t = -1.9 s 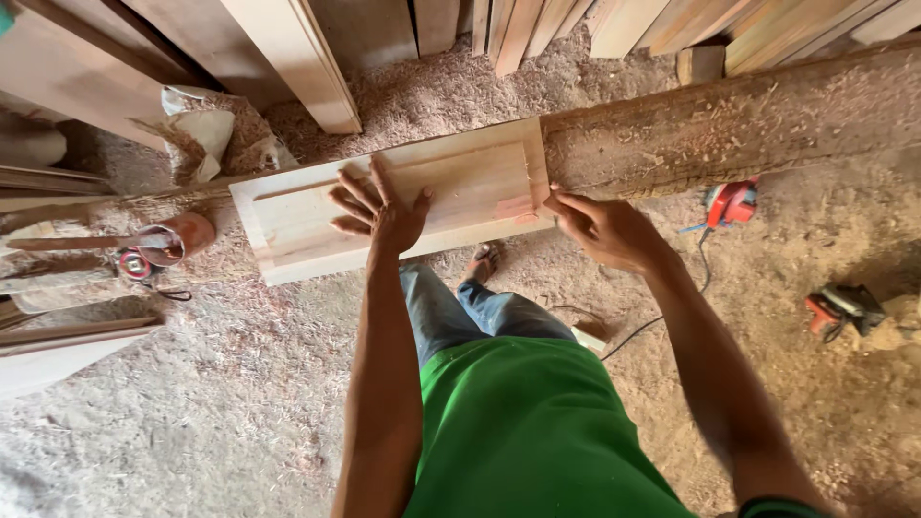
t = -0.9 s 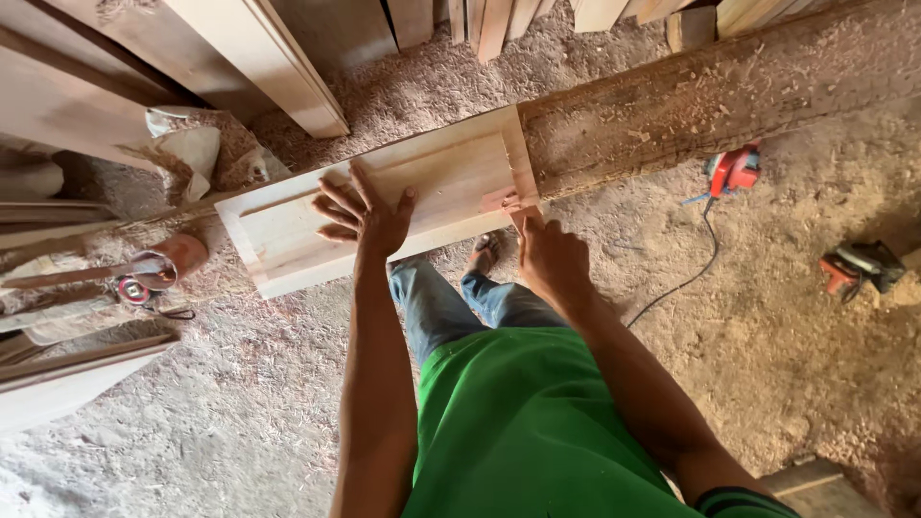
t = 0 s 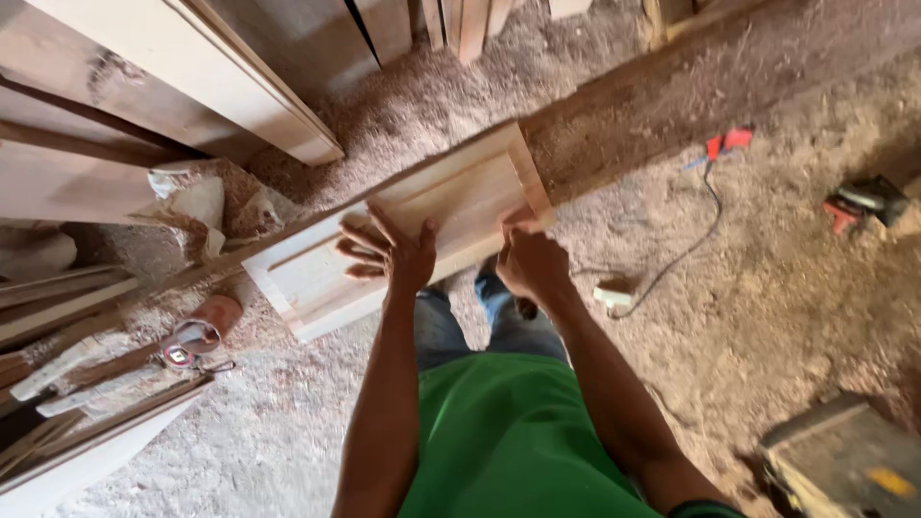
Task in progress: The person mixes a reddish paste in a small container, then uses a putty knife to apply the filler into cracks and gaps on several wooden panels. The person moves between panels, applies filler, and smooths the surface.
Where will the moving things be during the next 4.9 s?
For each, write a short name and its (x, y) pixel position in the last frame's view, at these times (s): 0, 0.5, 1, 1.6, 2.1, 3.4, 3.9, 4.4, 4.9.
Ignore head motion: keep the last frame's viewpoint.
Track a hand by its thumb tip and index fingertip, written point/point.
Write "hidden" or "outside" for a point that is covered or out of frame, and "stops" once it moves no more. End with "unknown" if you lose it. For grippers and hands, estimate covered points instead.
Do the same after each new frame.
putty knife with dark handle: (521, 245) (574, 257) (581, 205) (595, 191) (573, 213) (544, 243) (537, 244) (508, 349) (580, 345)
left hand: (432, 224)/(369, 205) (434, 223)/(370, 203) (431, 223)/(367, 205) (432, 225)/(365, 207) (431, 223)/(363, 207) (433, 223)/(368, 206) (432, 223)/(365, 209) (366, 277)/(384, 245) (370, 270)/(365, 251)
right hand: (507, 239)/(518, 239) (551, 260)/(531, 236) (561, 221)/(549, 210) (577, 203)/(566, 202) (554, 205)/(551, 184) (536, 248)/(549, 223) (530, 249)/(541, 237) (483, 353)/(485, 319) (556, 347)/(565, 311)

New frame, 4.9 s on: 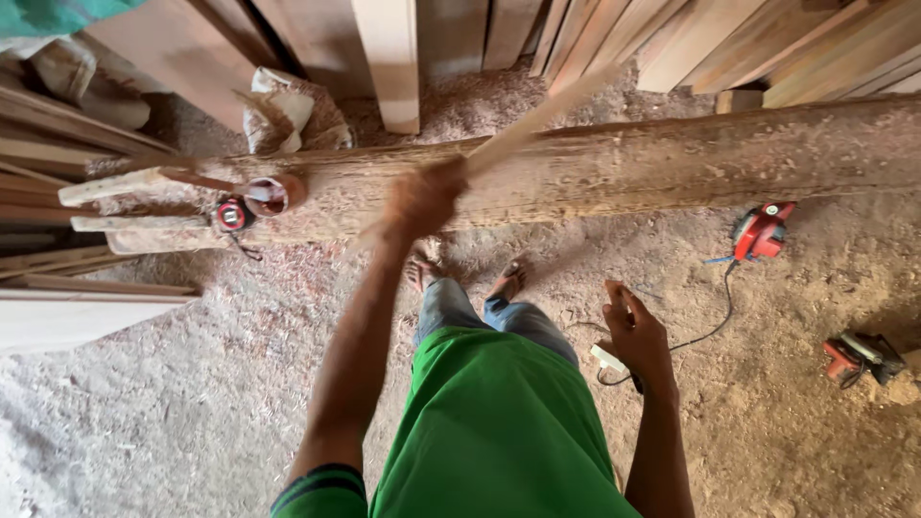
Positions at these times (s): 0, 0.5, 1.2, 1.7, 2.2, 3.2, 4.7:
narrow raised wooden panel: (482, 155) (553, 199) (530, 183) stops
putty knife with dark handle: (625, 317) (685, 329) (654, 293) (637, 282) (655, 294) (702, 190) (704, 168)
left hand: (457, 185)/(456, 169) (520, 169)/(496, 185) (527, 304)/(527, 301) (455, 273)/(451, 266) (413, 258)/(400, 263) (582, 202)/(531, 154) (576, 194)/(534, 137)
right hand: (604, 309)/(616, 286) (666, 323)/(675, 302) (647, 298)/(642, 275) (634, 294)/(627, 271) (650, 303)/(646, 284) (685, 188)/(682, 170) (678, 147)/(679, 158)

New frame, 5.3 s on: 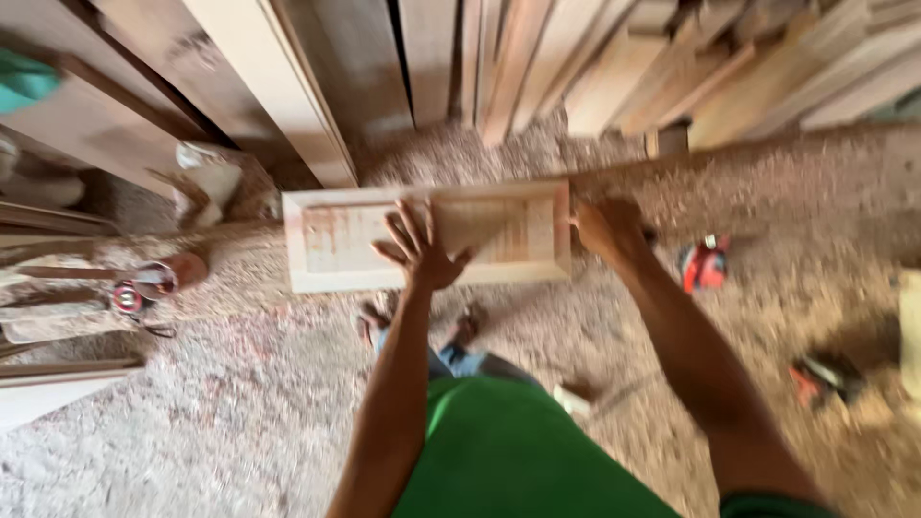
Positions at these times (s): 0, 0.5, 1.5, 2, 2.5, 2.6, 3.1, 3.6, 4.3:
narrow raised wooden panel: (427, 235) (433, 226) (346, 345) (310, 358) (423, 92) (390, 73) (428, 93) (421, 85) (421, 85)
putty knife with dark handle: (604, 224) (605, 382) (438, 328) (302, 385) outside outside (417, 39) (383, 95) (98, 413)
left hand: (479, 248)/(430, 193) (490, 240)/(452, 178) (323, 410)/(289, 387) (268, 432)/(232, 405) (298, 163)/(238, 140) (304, 143)/(226, 112) (352, 420)/(362, 442) (352, 430)/(345, 434) outside
right hand: (580, 204)/(572, 198) (606, 362)/(600, 352) (412, 370)/(401, 319) (293, 396)/(289, 382) (464, 9)/outside (378, 30)/(383, 11) (420, 43)/(424, 45) (365, 119)/(370, 123) (115, 420)/(120, 400)

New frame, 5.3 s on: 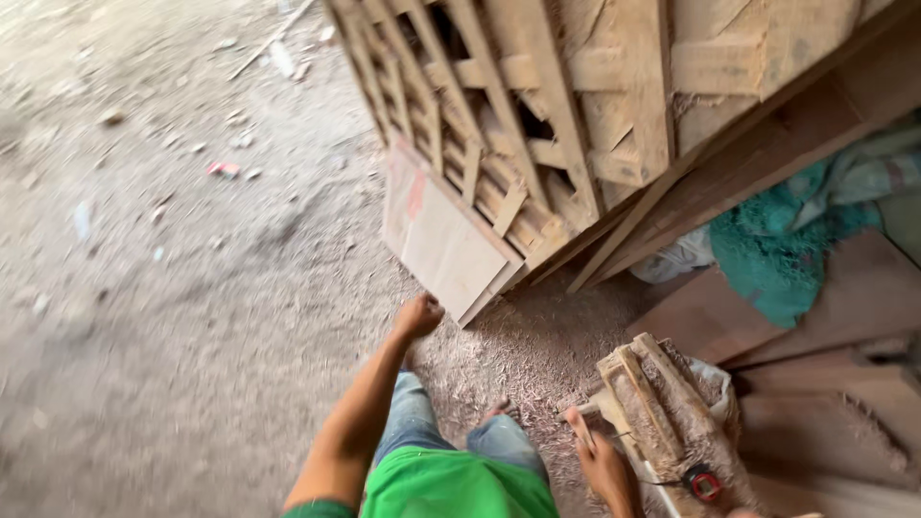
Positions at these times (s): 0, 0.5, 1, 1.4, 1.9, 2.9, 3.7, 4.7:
putty knife with dark handle: (584, 429) (444, 488) outside outside outside outside outside outside
wide raised wooden panel: (439, 237) (431, 234) (380, 251) (451, 355) outside outside outside outside
left hand: (440, 307)/(434, 302) (434, 212)/(457, 189) (384, 270)/(392, 269) (436, 392)/(442, 386) outside outside outside outside
right hand: (576, 438)/(582, 442) (460, 454)/(465, 463) outside outside outside outside outside outside

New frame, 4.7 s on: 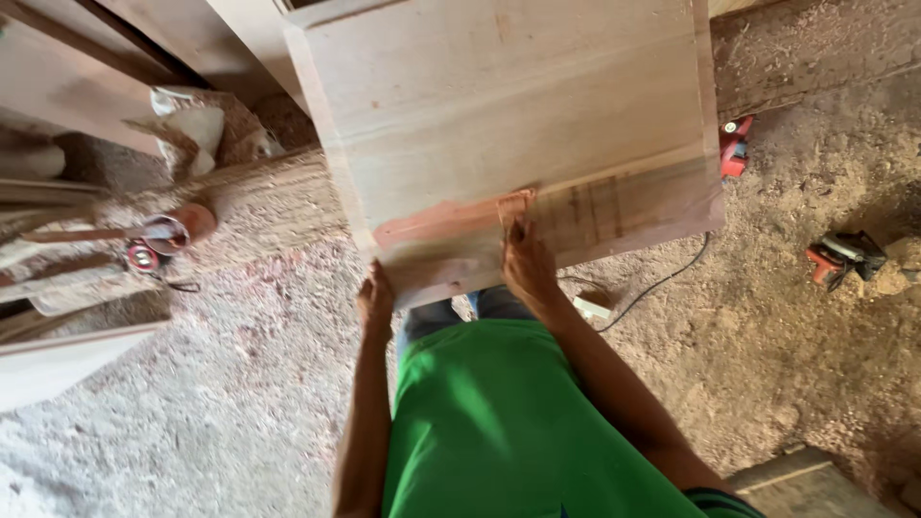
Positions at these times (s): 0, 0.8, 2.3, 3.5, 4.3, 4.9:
putty knife with dark handle: (515, 227) (572, 193) (597, 192) (691, 184) (528, 210) (674, 66)
wide raised wooden panel: (511, 144) (513, 142) (510, 126) (524, 130) (508, 120) (516, 105)
left hand: (377, 261)/(391, 284) (423, 286)/(422, 281) (443, 279)/(447, 267) (415, 291)/(414, 289) (401, 147)/(330, 158) (407, 138)/(325, 149)
right hand: (503, 238)/(514, 215) (564, 200)/(550, 190) (573, 208)/(583, 210) (681, 198)/(674, 166) (523, 219)/(521, 201) (661, 85)/(672, 50)

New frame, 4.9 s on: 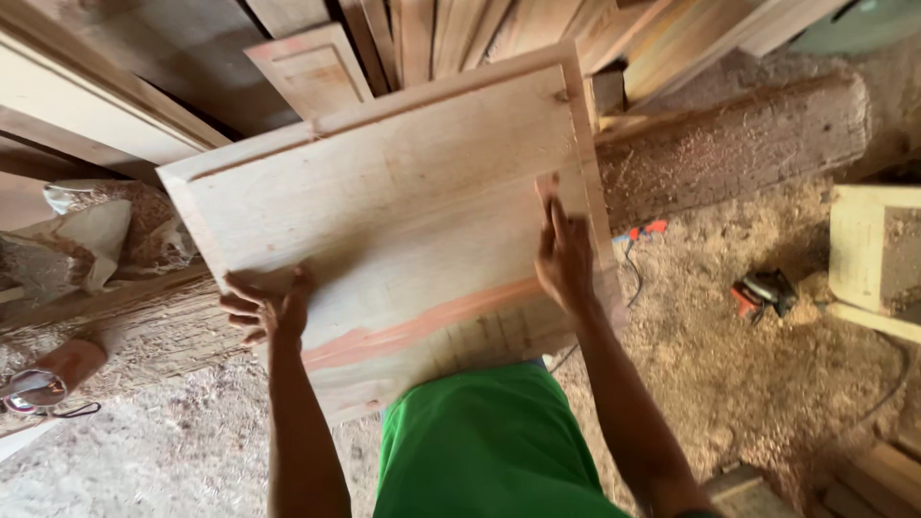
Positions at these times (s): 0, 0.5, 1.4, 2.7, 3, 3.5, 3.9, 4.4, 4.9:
putty knife with dark handle: (554, 211) (487, 235) (514, 206) (608, 179) (620, 125) (600, 114) (591, 160) (552, 249) (616, 141)
wide raised wooden panel: (403, 230) (403, 230) (403, 230) (403, 230) (403, 230) (403, 230) (403, 230) (423, 238) (434, 223)
left hand: (306, 267)/(218, 283) (306, 266)/(216, 281) (306, 273)/(218, 283) (303, 269)/(214, 281) (302, 272)/(213, 280) (301, 267)/(211, 279) (288, 271)/(210, 281) (284, 295)/(223, 284) (187, 410)/(188, 415)
right hand: (544, 228)/(551, 197) (486, 256)/(485, 223) (486, 200)/(497, 204) (586, 170)/(586, 163) (580, 113)/(574, 109) (564, 107)/(566, 120) (582, 172)/(570, 161) (554, 235)/(552, 239) (596, 132)/(596, 138)

